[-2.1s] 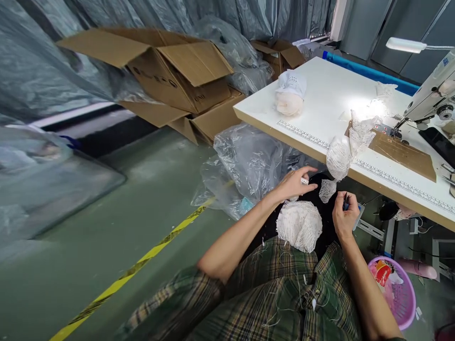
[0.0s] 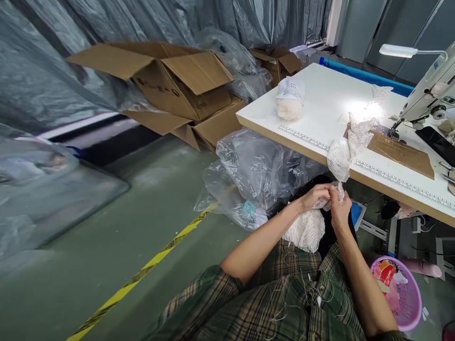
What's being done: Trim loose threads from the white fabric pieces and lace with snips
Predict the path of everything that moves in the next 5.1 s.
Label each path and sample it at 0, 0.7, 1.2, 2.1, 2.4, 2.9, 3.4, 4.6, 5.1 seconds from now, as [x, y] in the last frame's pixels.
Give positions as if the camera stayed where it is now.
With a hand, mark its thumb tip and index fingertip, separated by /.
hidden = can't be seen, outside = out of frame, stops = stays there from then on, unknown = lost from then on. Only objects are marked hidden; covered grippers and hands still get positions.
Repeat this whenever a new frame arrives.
blue thread snips: [337, 214] [336, 241] [325, 210] [332, 207] [326, 205] [355, 195] [352, 189] [327, 218] [319, 217]
white lace piece: [331, 196] [313, 222] [310, 225] [308, 225] [307, 224] [297, 229] [297, 229] hidden hidden
white lace piece: [339, 159] [339, 159] [339, 159] [339, 159] [339, 159] [316, 192] [326, 186] [301, 224] [300, 225]
left hand: [331, 196]/[335, 195] [326, 224]/[323, 222] [321, 212]/[323, 214] [324, 209]/[324, 213] [324, 209]/[322, 214] [340, 181]/[338, 182] [333, 202]/[336, 200] [307, 182]/[321, 197] [304, 220]/[310, 210]
right hand: [332, 184]/[332, 192] [322, 232]/[318, 234] [326, 204]/[322, 222] [337, 203]/[326, 216] [327, 202]/[325, 218] [349, 188]/[341, 193] [339, 183]/[338, 188] [315, 213]/[313, 208] [311, 217]/[310, 216]

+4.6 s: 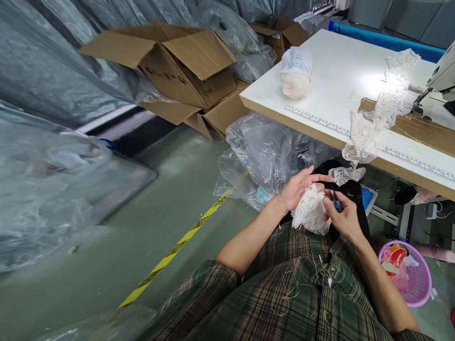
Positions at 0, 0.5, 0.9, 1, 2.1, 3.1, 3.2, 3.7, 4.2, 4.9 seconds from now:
blue thread snips: [337, 203] [329, 202] [338, 198] [340, 198] [353, 234] [354, 202] [362, 191] [354, 220] [334, 232] [324, 213]
white lace piece: [311, 208] [310, 209] [311, 209] [311, 209] [324, 249] [315, 211] [315, 213] hidden hidden hidden
white lace piece: [346, 174] [346, 174] [346, 174] [346, 174] [346, 174] [346, 174] [346, 174] [333, 219] [307, 221] [311, 214]
left hand: [317, 166]/[331, 181] [314, 204]/[319, 195] [309, 197]/[308, 197] [307, 198]/[305, 197] [323, 201]/[324, 199] [323, 199]/[326, 191] [326, 191]/[329, 187] [348, 197]/[357, 191] [318, 216]/[318, 216] [320, 210]/[317, 215]
right hand: [325, 197]/[323, 193] [321, 202]/[320, 200] [327, 198]/[329, 201] [328, 199]/[331, 200] [330, 231]/[326, 238] [343, 198]/[346, 190] [351, 188]/[356, 180] [339, 213]/[338, 218] [319, 229]/[316, 231] [323, 208]/[319, 220]

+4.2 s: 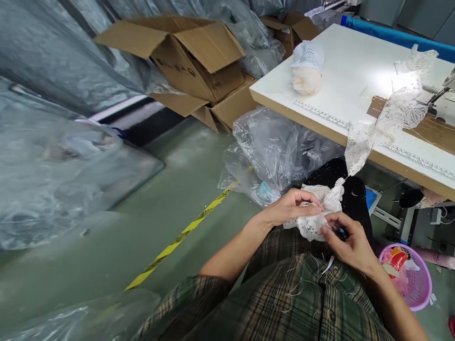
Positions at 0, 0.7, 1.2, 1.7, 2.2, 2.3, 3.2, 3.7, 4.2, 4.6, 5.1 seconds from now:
blue thread snips: [339, 230] [328, 211] [372, 193] [364, 177] [361, 198] [364, 188] [350, 191] [355, 193] [389, 186] [346, 192] [366, 194]
white lace piece: [311, 218] [315, 212] [320, 209] [317, 207] hidden hidden hidden hidden hidden hidden hidden
white lace piece: [333, 195] [333, 195] [333, 195] [347, 175] [342, 191] [341, 192] [335, 194] [334, 196] [352, 193] [329, 204] [318, 210]
left hand: [324, 214]/[322, 214] [325, 208]/[322, 212] [328, 198]/[323, 203] [344, 173]/[344, 164] [352, 182]/[348, 182] [352, 183]/[347, 185] [348, 191]/[343, 194] [348, 193]/[344, 195] [333, 196]/[338, 187] [339, 196]/[331, 194] [331, 194]/[332, 185]
right hand: [324, 227]/[321, 229] [328, 206]/[323, 218] [362, 185]/[356, 191] [355, 171]/[352, 172] [350, 186]/[345, 190] [357, 182]/[346, 188] [351, 187]/[345, 200] [343, 190]/[342, 196] [372, 183]/[368, 187] [338, 192]/[328, 198] [348, 184]/[354, 181]

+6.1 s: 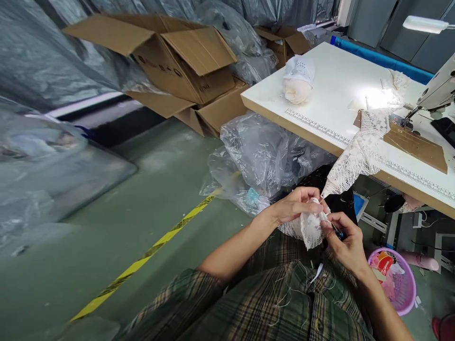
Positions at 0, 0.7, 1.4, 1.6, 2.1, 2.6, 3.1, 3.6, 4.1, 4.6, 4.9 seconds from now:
blue thread snips: [337, 230] [326, 201] [332, 202] [331, 201] [337, 198] [359, 197] [344, 205] [336, 202] [329, 198] [326, 196] [331, 206]
white lace piece: [313, 224] [309, 216] [309, 214] [311, 214] [310, 205] [305, 214] hidden hidden hidden hidden hidden
white lace piece: [345, 170] [345, 170] [345, 170] [345, 170] [345, 170] [335, 175] [320, 189] [318, 214] [309, 215] [307, 215] [305, 216]
left hand: [325, 210]/[317, 207] [322, 205]/[321, 207] [325, 199]/[322, 203] [328, 199]/[323, 203] [327, 183]/[323, 185] [340, 181]/[327, 181] [329, 197]/[330, 183] [326, 204]/[324, 205] [325, 198]/[322, 203] stops
right hand: [321, 223]/[321, 227] [326, 196]/[323, 212] [336, 199]/[327, 212] [334, 196]/[330, 214] [341, 192]/[329, 205] [347, 188]/[345, 194] [330, 198]/[324, 201] [338, 200]/[328, 212] [330, 193]/[325, 208] [325, 195]/[325, 210] [318, 202]/[321, 207]

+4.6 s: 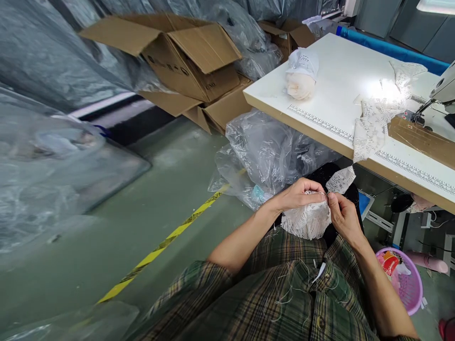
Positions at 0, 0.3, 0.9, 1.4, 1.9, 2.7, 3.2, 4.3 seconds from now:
blue thread snips: [329, 195] [334, 205] [339, 202] [337, 217] [354, 211] [341, 224] [333, 201] [350, 197]
white lace piece: [341, 179] [341, 179] [341, 179] [341, 179] [338, 174] [315, 223] [314, 213] [312, 197]
left hand: [329, 200]/[322, 204] [327, 199]/[325, 202] [326, 211]/[326, 210] [322, 210]/[322, 202] [342, 161]/[339, 174] [327, 216]/[331, 202] [328, 203]/[328, 202] [329, 173]/[326, 174]
right hand: [328, 194]/[328, 210] [321, 202]/[324, 206] [328, 198]/[325, 203] [324, 210]/[320, 216] [347, 201]/[342, 204] [323, 216]/[318, 216] [337, 196]/[333, 216] [357, 188]/[338, 199]

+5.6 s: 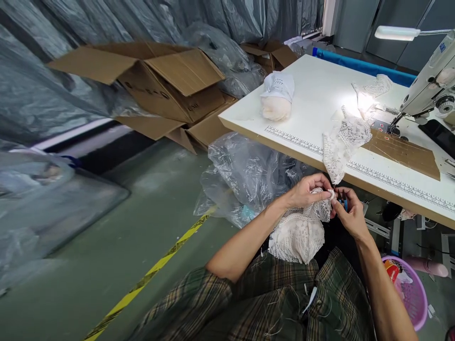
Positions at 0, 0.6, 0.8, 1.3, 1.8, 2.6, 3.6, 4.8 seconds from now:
blue thread snips: [342, 200] [346, 206] [341, 195] [336, 189] [334, 190] [327, 206] [347, 204] [346, 198]
white lace piece: [321, 204] [322, 200] [320, 201] [310, 208] [309, 212] [302, 232] [295, 239] hidden
white lace piece: [341, 147] [341, 147] [341, 147] [341, 147] [341, 147] [341, 147] [335, 161] [302, 251]
white lace piece: hidden hidden hidden hidden hidden hidden [358, 115] [332, 175]
left hand: [335, 197]/[328, 190] [335, 197]/[322, 196] [331, 193]/[328, 192] [329, 194]/[330, 196] [330, 197]/[326, 201] [316, 213]/[314, 210] [304, 210]/[308, 200] [324, 237]/[319, 233]
right hand: [330, 199]/[332, 194] [331, 204]/[332, 204] [338, 196]/[333, 201] [335, 186]/[334, 201] [329, 191]/[331, 205] [318, 206]/[314, 212] [330, 195]/[330, 203] [327, 190]/[331, 188]

